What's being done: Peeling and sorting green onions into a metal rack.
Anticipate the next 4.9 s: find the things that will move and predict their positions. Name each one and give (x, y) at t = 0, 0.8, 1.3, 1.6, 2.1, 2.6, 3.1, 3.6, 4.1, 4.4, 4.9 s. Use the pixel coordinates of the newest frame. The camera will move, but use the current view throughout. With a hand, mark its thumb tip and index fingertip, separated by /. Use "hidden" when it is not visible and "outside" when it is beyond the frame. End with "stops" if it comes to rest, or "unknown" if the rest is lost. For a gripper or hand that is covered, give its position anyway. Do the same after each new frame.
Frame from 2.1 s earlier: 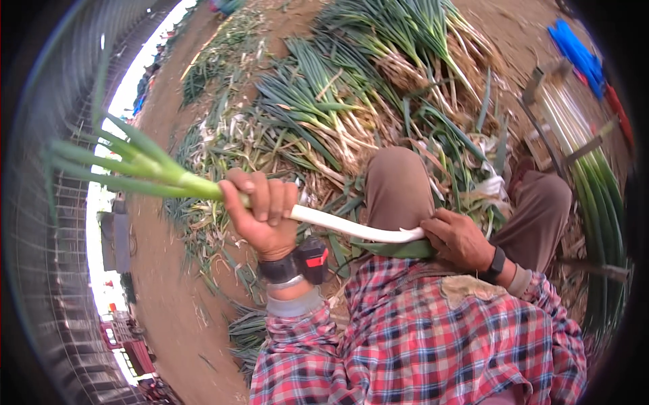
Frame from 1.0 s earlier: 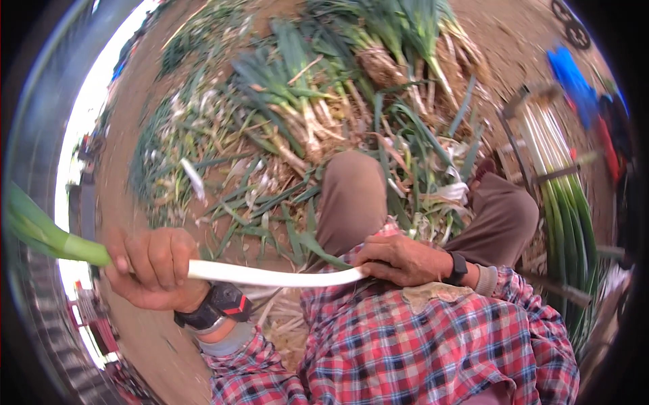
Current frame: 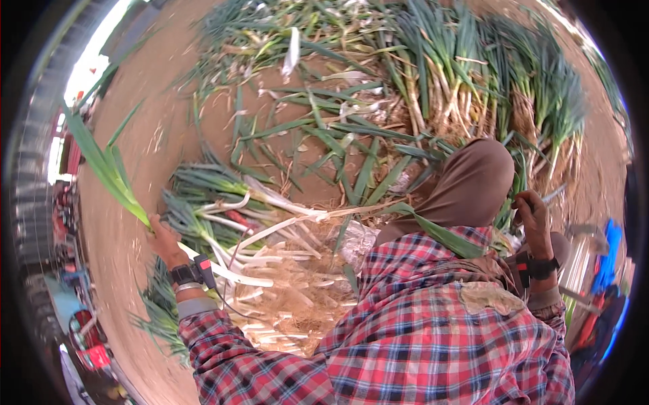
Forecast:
pair of thin green onions: hidden hidden hidden hidden (459, 88) (483, 89) (473, 88) (356, 56) stops
thick green onion with broad leaves: (432, 76) (432, 76) (432, 76) (432, 76) (432, 76) (432, 76) (432, 76) (432, 76) (449, 84) (477, 97) (556, 126)
left hand: (149, 214)/(158, 215) (301, 102)/(298, 102) (341, 216)/(342, 214) (413, 125)/(407, 122) (464, 128)/(459, 130) (444, 102)/(434, 95) (484, 85)/(481, 87) (378, 56)/(369, 53) (458, 114)/(451, 114) (471, 103)/(472, 111) (566, 117)/(563, 116)
right hand: (518, 199)/(515, 199) (524, 218)/(521, 219) (503, 202)/(500, 205) (498, 205)/(495, 206) (488, 152)/(486, 155) (483, 122)/(479, 127) (475, 129)/(477, 120) (482, 161)/(482, 159) (482, 135)/(485, 128) (494, 157)/(491, 148) (554, 145)/(546, 130)

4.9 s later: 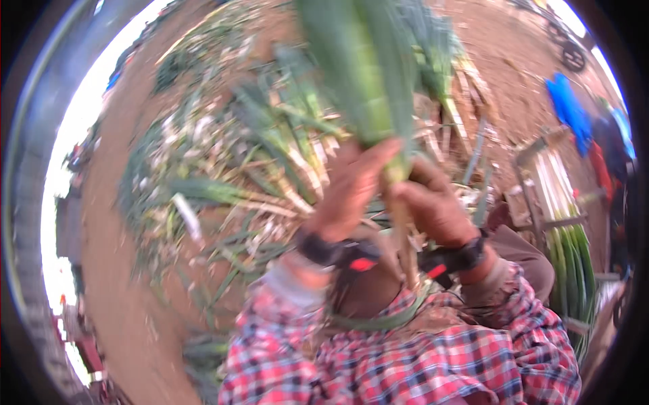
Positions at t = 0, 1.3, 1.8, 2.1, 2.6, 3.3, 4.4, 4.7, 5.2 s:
thick green onion with broad leaves: (390, 162) (410, 236) (413, 243) (406, 252) (409, 251) (403, 238) (338, 217) (269, 196) (185, 220)
left hand: (391, 142)/(394, 133) (350, 190)/(430, 162) (406, 210)/(415, 166) (400, 219)/(407, 182) (409, 221)/(400, 188) (418, 213)/(394, 176) (350, 169)/(346, 147) (274, 152)/(273, 133) (150, 195)/(164, 166)
right hand: (400, 192)/(387, 170) (424, 284)/(438, 252) (424, 287)/(437, 269) (410, 297)/(424, 284) (413, 293)/(427, 280) (420, 289)/(429, 280) (414, 296)/(418, 272) (454, 303)/(453, 301) (476, 284)/(475, 271)

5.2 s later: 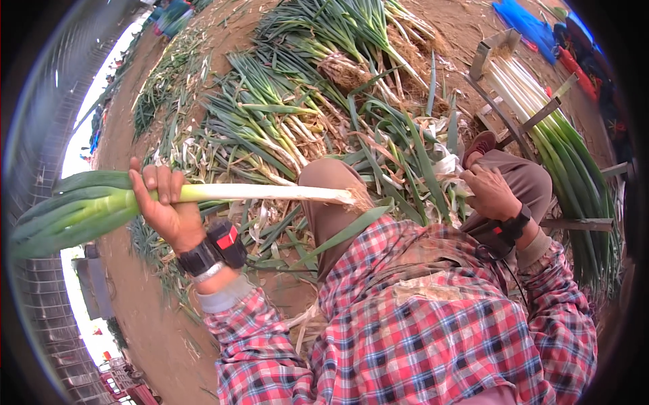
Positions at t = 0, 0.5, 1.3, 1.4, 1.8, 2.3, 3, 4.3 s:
thick green onion with broad leaves: (162, 194) (190, 195) (210, 191) (212, 195) (215, 196) (221, 195) (222, 194) (209, 211)
left hand: (132, 176)/(138, 157) (131, 192)/(143, 167) (140, 184)/(170, 151) (141, 188)/(170, 157) (154, 185)/(178, 177) (167, 177)/(185, 179) (159, 179)/(181, 165) (131, 254)/(168, 173)
right hand: (453, 196)/(447, 183) (340, 212)/(333, 193) (351, 207)/(348, 192) (349, 203)/(345, 192) (344, 205)/(349, 198) (357, 201)/(357, 193) (359, 201)/(363, 193) (342, 227)/(334, 208)

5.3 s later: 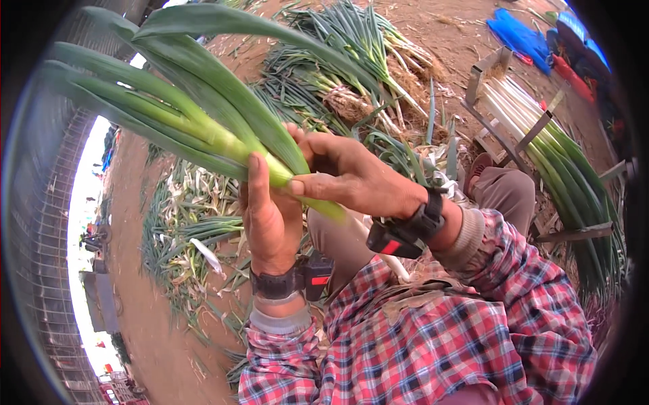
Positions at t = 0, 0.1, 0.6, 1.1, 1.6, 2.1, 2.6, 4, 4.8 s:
thick green onion with broad leaves: (279, 177) (292, 171) (319, 155) (328, 146) (322, 154) (343, 154) (351, 156) (276, 165) (197, 202)
outer green onion leaf with pale sheath: (272, 132) (285, 118) (324, 107) (413, 131) (424, 201) stops
left hand: (245, 157)/(263, 128) (264, 149)/(281, 121) (299, 128)/(314, 114) (299, 123)/(324, 112) (304, 142)/(313, 121) (337, 163)/(341, 133) (342, 163)/(350, 138) (230, 139)/(267, 124) (159, 184)/(166, 178)
right hand: (303, 182)/(301, 173) (306, 182)/(294, 163) (325, 172)/(313, 156) (389, 192)/(396, 189) (412, 198)/(407, 179) (372, 199)/(349, 207) (375, 197)/(348, 203) (387, 173)/(374, 180) (352, 231)/(346, 213)

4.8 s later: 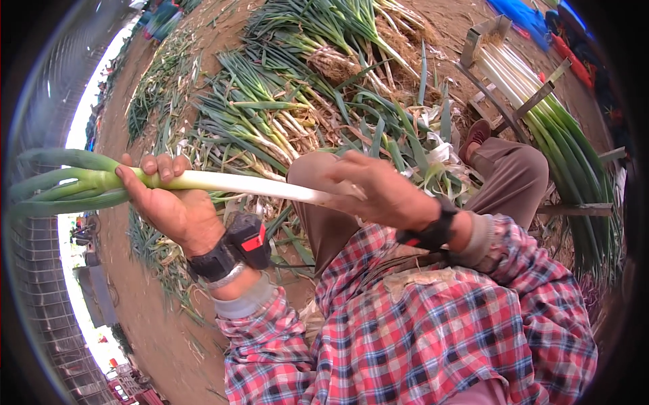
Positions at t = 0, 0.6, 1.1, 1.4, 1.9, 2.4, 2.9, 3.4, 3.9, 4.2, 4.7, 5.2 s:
thick green onion with broad leaves: (162, 179) (172, 173) (172, 175) (176, 174) (181, 177) (183, 187) (171, 208) (183, 189) (180, 195) (181, 195) (184, 202) (182, 204)
left hand: (120, 166)/(129, 157) (133, 148)/(135, 146) (135, 146)/(130, 148) (136, 147)/(135, 146) (138, 148)/(137, 147) (140, 164)/(130, 162) (120, 205)/(116, 196) (141, 176)/(139, 136) (146, 165)/(137, 154) (131, 186)/(133, 165) (134, 186)/(130, 170) (129, 190)/(130, 176)
right hand: (342, 199)/(335, 178) (329, 209)/(334, 198) (332, 204)/(337, 189) (340, 201)/(346, 191) (342, 206)/(346, 195) (343, 209)/(349, 203) (374, 200)/(373, 189) (333, 194)/(335, 187) (393, 203)/(394, 196) (342, 197)/(344, 188) (337, 198)/(343, 191) (363, 192)/(360, 181)

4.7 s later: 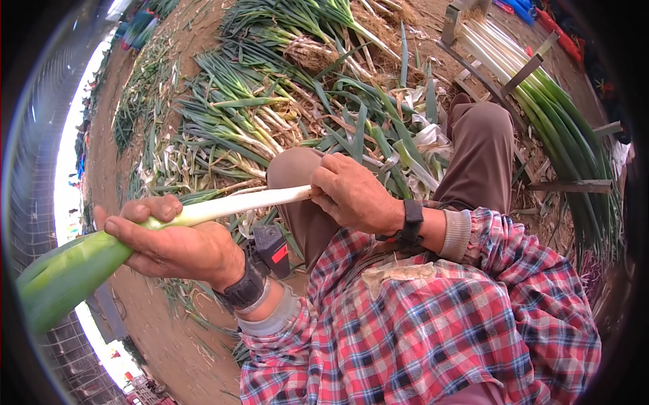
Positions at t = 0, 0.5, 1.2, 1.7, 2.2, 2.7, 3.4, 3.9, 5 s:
thick green onion with broad leaves: (157, 224) (156, 226) (160, 220) (158, 227) (156, 229) (161, 225) (157, 236) (155, 245) (151, 252)
left hand: (105, 221)/(105, 201) (103, 224)/(106, 207) (110, 210)/(117, 175) (110, 217)/(116, 192) (108, 217)/(114, 194) (111, 211)/(117, 189) (103, 235)/(112, 197) (106, 244)/(113, 222) (104, 253)/(109, 228)
right hand: (315, 196)/(320, 188) (343, 186)/(338, 176) (371, 138)/(369, 137) (323, 194)/(317, 184) (322, 181)/(321, 176) (318, 193)/(319, 185) (391, 122)/(396, 127) (337, 180)/(327, 169) (330, 161)/(343, 157)

